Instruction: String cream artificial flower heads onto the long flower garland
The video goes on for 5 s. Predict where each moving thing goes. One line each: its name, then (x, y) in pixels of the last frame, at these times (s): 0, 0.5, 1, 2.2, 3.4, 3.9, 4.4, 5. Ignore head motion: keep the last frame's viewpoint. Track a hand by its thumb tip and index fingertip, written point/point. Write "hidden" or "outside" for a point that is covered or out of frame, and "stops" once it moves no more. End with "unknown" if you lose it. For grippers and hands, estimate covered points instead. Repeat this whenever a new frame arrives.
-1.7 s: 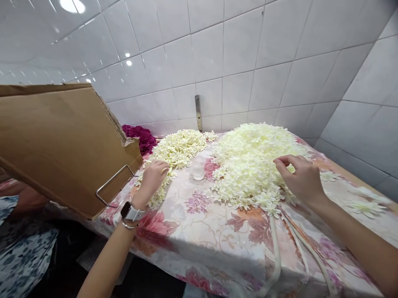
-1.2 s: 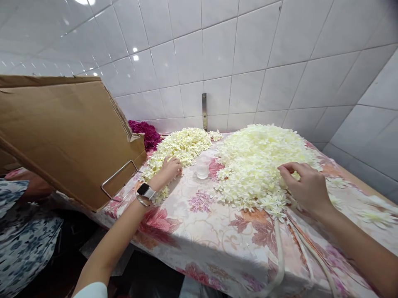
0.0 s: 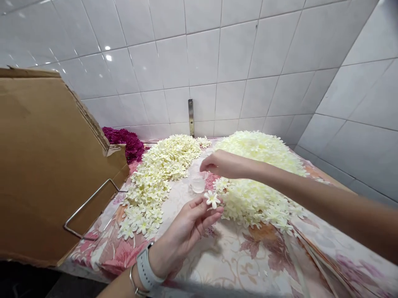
cream artificial flower head with short stem: (213, 199) (184, 217) (195, 215) (255, 228) (259, 232) hidden hidden (276, 245)
cream fabric flower petal layer: hidden hidden hidden (271, 235) (279, 223) (286, 229) (304, 237) (282, 246)
left hand: (212, 202)/(208, 201) (182, 224)/(180, 220) (195, 220)/(187, 212) (252, 237)/(252, 227) (258, 233)/(259, 227) (260, 236)/(264, 237) (260, 235)/(265, 237) (273, 236)/(276, 252)
right hand: (209, 170)/(203, 177) (189, 188)/(189, 186) (190, 185)/(189, 192) (273, 237)/(267, 239) (282, 229)/(268, 221) (285, 231)/(270, 211) (288, 224)/(292, 245) (283, 252)/(263, 227)

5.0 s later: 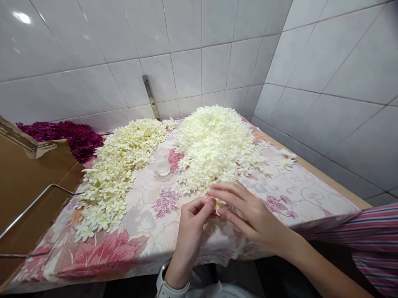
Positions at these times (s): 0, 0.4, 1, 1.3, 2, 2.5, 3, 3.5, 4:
cream artificial flower head with short stem: (217, 204) (215, 198) (219, 198) (213, 203) (217, 201) (220, 204) (212, 198) (218, 201) (217, 201)
cream fabric flower petal layer: (220, 204) (222, 198) (221, 196) (220, 197) (219, 201) (223, 207) (221, 204) (220, 202) (225, 198)
left hand: (215, 198)/(219, 210) (213, 197)/(225, 204) (218, 201)/(223, 202) (213, 199)/(221, 201) (220, 206)/(218, 204) (219, 206)/(220, 208) (215, 202)/(212, 205) (221, 205)/(220, 203) (217, 203)/(217, 206)
right hand: (221, 209)/(206, 193) (222, 201)/(218, 205) (225, 200)/(212, 185) (221, 204)/(212, 198) (224, 204)/(220, 206) (226, 201)/(228, 214) (238, 188)/(240, 185) (225, 200)/(223, 206) (232, 193)/(231, 197)

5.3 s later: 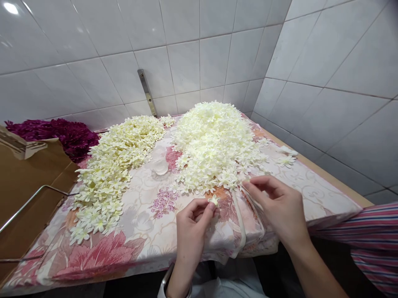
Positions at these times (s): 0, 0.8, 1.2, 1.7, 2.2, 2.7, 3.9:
cream fabric flower petal layer: (242, 180) (257, 168) (265, 168) (259, 170) (256, 171) (263, 168) (268, 162)
right hand: (246, 183)/(249, 187) (262, 170)/(260, 163) (263, 168)/(268, 177) (256, 172)/(253, 166) (259, 168)/(255, 169) (259, 168)/(259, 167) (262, 166)/(264, 166)

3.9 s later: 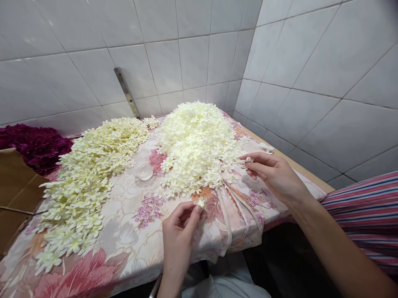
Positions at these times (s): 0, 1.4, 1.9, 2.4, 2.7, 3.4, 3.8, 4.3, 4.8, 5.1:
cream artificial flower head with short stem: (200, 202) (200, 202) (204, 205) (204, 204) (202, 203) (207, 208) (206, 208) (208, 206) (209, 209) (211, 209)
cream fabric flower petal layer: (248, 160) (240, 159) (206, 204) (206, 203) (203, 202) (208, 207) (207, 207) (209, 205) (210, 208) (211, 208)
left hand: (201, 207)/(201, 210) (202, 207)/(201, 209) (204, 208)/(207, 210) (203, 208)/(206, 210) (200, 206)/(201, 206) (204, 212)/(207, 211) (208, 212)/(210, 218) (204, 211)/(208, 214) (208, 213)/(211, 215) (209, 213)/(212, 213)
right hand: (243, 164)/(244, 164) (235, 159)/(241, 162) (206, 209)/(211, 218) (208, 208)/(211, 219) (204, 208)/(203, 206) (211, 212)/(213, 223) (213, 208)/(212, 217) (215, 212)/(212, 216) (217, 212)/(214, 217) (217, 211)/(216, 216)

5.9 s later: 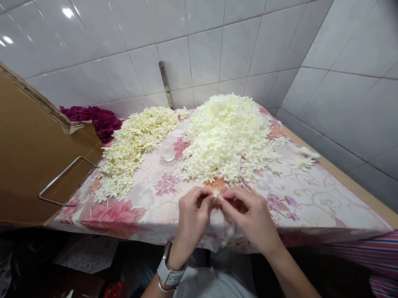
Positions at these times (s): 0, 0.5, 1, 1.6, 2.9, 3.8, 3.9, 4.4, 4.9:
cream artificial flower head with short stem: (216, 194) (196, 188) hidden hidden (206, 189) (213, 192) (215, 192) (221, 184) (228, 186)
cream fabric flower petal layer: (217, 193) (225, 189) (221, 191) (221, 192) (218, 190) (216, 192) (219, 194) hidden hidden
left hand: (210, 197)/(214, 200) (193, 188)/(197, 189) (215, 195)/(219, 195) (215, 196)/(217, 199) (204, 189)/(204, 191) (213, 192)/(215, 201) (215, 192)/(217, 203) (217, 186)/(219, 197) (227, 189)/(229, 202)
right hand: (221, 198)/(220, 205) (231, 190)/(231, 200) (226, 195)/(224, 200) (224, 200)/(222, 201) (224, 194)/(223, 200) (221, 195)/(219, 202) (224, 194)/(222, 201) (258, 183)/(259, 189) (268, 178)/(265, 181)

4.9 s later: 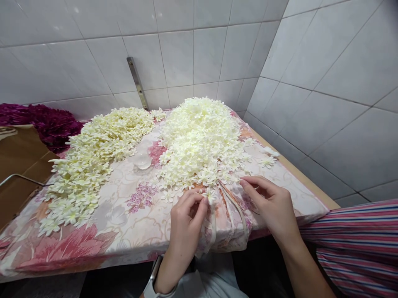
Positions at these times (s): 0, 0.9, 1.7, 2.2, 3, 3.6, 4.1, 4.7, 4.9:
cream artificial flower head with short stem: (207, 195) (194, 198) (196, 199) (191, 198) (192, 198) (195, 199) hidden hidden hidden
cream fabric flower petal layer: hidden (213, 198) (211, 198) (206, 204) (207, 203) (210, 199) (210, 204) (205, 200) (207, 206)
left hand: (206, 198)/(209, 211) (204, 206)/(207, 201) (205, 208)/(211, 204) (201, 204)/(207, 201) (202, 204)/(210, 201) (206, 207)/(213, 204) (204, 203)/(209, 207) (199, 199)/(203, 204) (201, 202)/(204, 202)
right hand: (242, 181)/(240, 184) (218, 196)/(219, 205) (211, 203)/(214, 211) (207, 207)/(207, 211) (208, 205)/(207, 210) (211, 197)/(210, 205) (212, 202)/(210, 201) (206, 204)/(210, 219) (208, 203)/(214, 219)

